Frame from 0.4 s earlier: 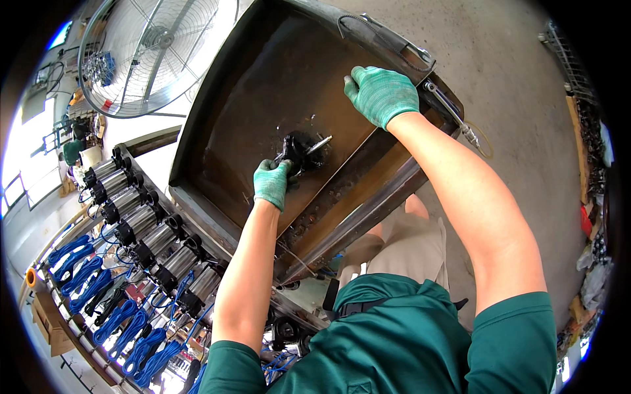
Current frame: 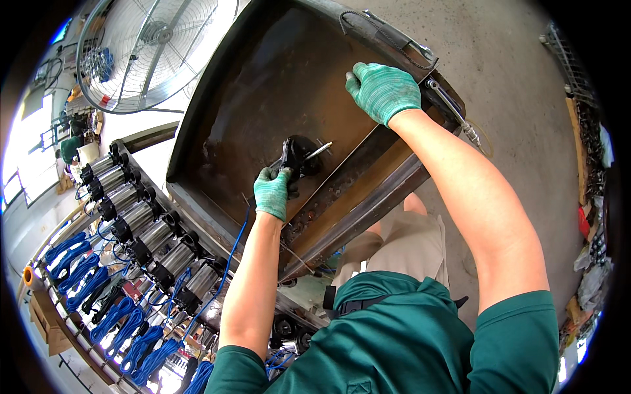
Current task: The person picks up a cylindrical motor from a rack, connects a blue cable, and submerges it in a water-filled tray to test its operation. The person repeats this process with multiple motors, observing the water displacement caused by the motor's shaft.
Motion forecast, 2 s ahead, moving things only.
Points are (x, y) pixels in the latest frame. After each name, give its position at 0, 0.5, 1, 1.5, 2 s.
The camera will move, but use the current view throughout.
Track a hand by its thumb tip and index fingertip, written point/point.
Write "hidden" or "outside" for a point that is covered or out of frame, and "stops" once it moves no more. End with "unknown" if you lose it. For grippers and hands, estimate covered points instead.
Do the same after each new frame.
black and silver cylindrical motor with blue cable: (289, 161) (289, 162) (288, 162) (259, 183) (246, 250)
left hand: (288, 168)/(281, 174) (287, 172)/(282, 177) (288, 170)/(281, 178) (256, 194)/(250, 210) (265, 249)/(254, 268)
right hand: (352, 75)/(363, 78) (353, 75)/(365, 78) (354, 74)/(364, 77) (343, 82)/(359, 82) (292, 189)/(308, 185)

